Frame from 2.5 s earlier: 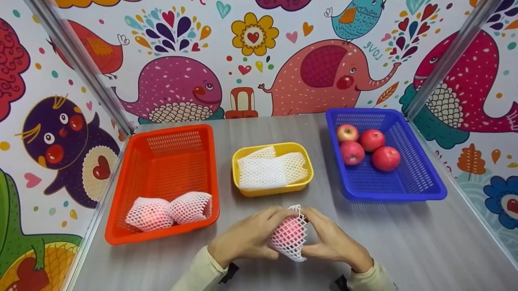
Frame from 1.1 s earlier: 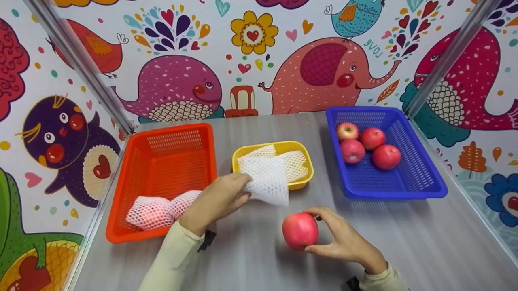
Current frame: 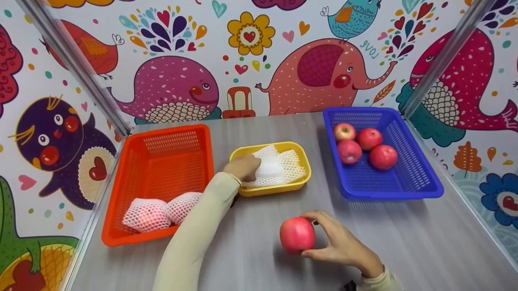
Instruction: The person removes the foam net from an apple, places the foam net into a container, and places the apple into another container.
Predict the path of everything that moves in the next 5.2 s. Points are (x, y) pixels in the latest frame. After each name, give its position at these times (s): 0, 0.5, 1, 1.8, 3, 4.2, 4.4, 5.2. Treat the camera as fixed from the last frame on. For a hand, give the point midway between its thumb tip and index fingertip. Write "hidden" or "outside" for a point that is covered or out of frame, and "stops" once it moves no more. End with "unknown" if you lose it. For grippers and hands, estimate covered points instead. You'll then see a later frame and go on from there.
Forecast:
red apple: (297, 234) (295, 235) (295, 236) (298, 229) (355, 168) (357, 173) stops
white foam net: (266, 166) (260, 161) (256, 162) stops
left hand: (252, 178) (247, 178) (246, 201) (247, 226) (246, 227) (250, 227) (251, 227) (247, 221)
right hand: (301, 239) (299, 239) (299, 240) (302, 232) (356, 174) (329, 197) (322, 206) (317, 212)

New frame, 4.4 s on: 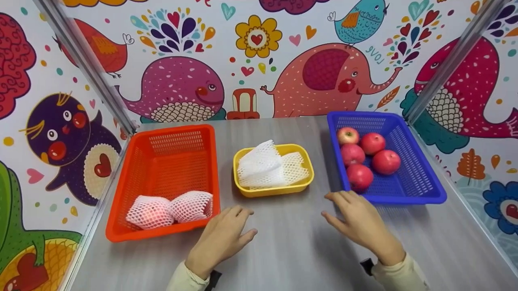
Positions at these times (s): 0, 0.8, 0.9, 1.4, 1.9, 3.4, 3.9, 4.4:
red-yellow apple: (189, 207) (189, 207) (189, 207) (189, 207) (190, 206) (217, 196) (250, 218) (265, 228)
white foam net: (192, 206) (192, 206) (192, 206) (192, 206) (199, 205) (226, 196) (260, 219) (275, 229)
left hand: (254, 227) (250, 221) (246, 218) (205, 196) (197, 207) (220, 200) (251, 220) (266, 232)
right hand: (324, 208) (320, 214) (320, 214) (319, 215) (320, 218) (315, 223) stops

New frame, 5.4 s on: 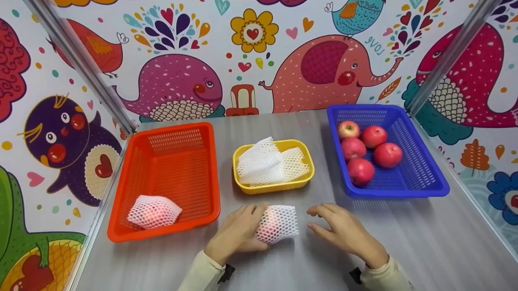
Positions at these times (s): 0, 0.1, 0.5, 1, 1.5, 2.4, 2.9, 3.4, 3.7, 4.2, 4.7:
red-yellow apple: (270, 225) (271, 224) (272, 225) (278, 228) (286, 230) (306, 218) (309, 221) (310, 220) (311, 219) (310, 218) (313, 215)
white foam net: (277, 224) (278, 223) (280, 224) (282, 227) (286, 230) (282, 214) (274, 135) (286, 143) (289, 155) (289, 154) (289, 150)
left hand: (267, 228) (268, 228) (271, 229) (276, 231) (279, 231) (256, 214) (251, 145) (266, 149) (271, 159) (271, 166) (267, 172)
right hand: (308, 224) (306, 225) (298, 229) (292, 235) (290, 236) (305, 224) (309, 226) (310, 225) (311, 224) stops

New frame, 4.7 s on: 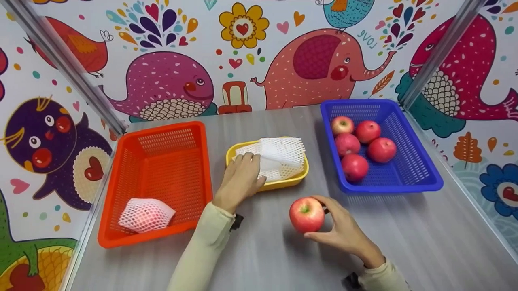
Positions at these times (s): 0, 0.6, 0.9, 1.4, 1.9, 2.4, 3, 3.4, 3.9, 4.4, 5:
red-yellow apple: (307, 214) (321, 205) (351, 183) (386, 169) (387, 172) (386, 174) (390, 174) stops
white foam net: (146, 214) (146, 214) (146, 214) (146, 214) (146, 214) (146, 214) (146, 214) (146, 214) (146, 214) (157, 216) (158, 213)
left hand: (261, 171) (254, 200) (249, 209) (244, 215) (244, 217) (246, 217) (250, 217) (247, 214) (190, 194) (156, 206) (155, 211)
right hand: (306, 220) (323, 210) (353, 189) (386, 173) (386, 181) (389, 174) (338, 195) (328, 201) (328, 205) (326, 207) (326, 210)

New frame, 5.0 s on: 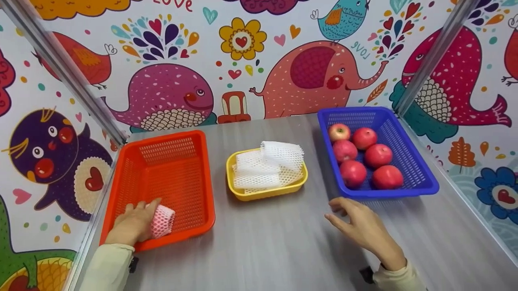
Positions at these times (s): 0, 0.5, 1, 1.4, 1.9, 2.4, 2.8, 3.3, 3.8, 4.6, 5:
red apple: (151, 221) (153, 209) (184, 204) (227, 215) (257, 232) (258, 234) (262, 230) (276, 229) (285, 232) (292, 230) (305, 221)
white foam net: (160, 221) (160, 209) (189, 203) (232, 214) (261, 232) (263, 233) (266, 228) (280, 227) (287, 231) (284, 231) (271, 224)
left hand: (157, 220) (158, 213) (189, 206) (231, 216) (261, 234) (258, 237) (262, 232) (276, 230) (283, 231) (255, 231) (239, 221)
right hand: (326, 215) (325, 217) (323, 218) (320, 220) (320, 224) (319, 225) (316, 222) (295, 229) (289, 237) (299, 237) (308, 226)

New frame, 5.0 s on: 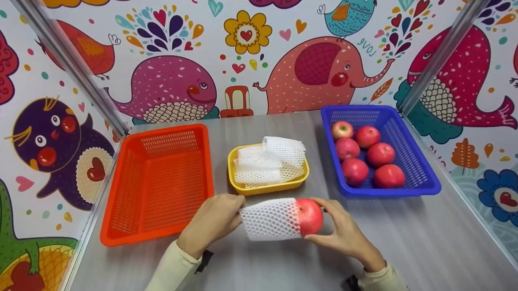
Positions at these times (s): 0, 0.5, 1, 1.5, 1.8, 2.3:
red apple: (305, 217) (313, 217) (315, 216) (317, 216) (320, 213) (347, 190)
white foam net: (271, 219) (256, 160) (262, 165) (261, 168) stops
left hand: (239, 215) (228, 162) (248, 173) unknown
right hand: (308, 223) (315, 222) (317, 222) (319, 222) (321, 219) (346, 198)

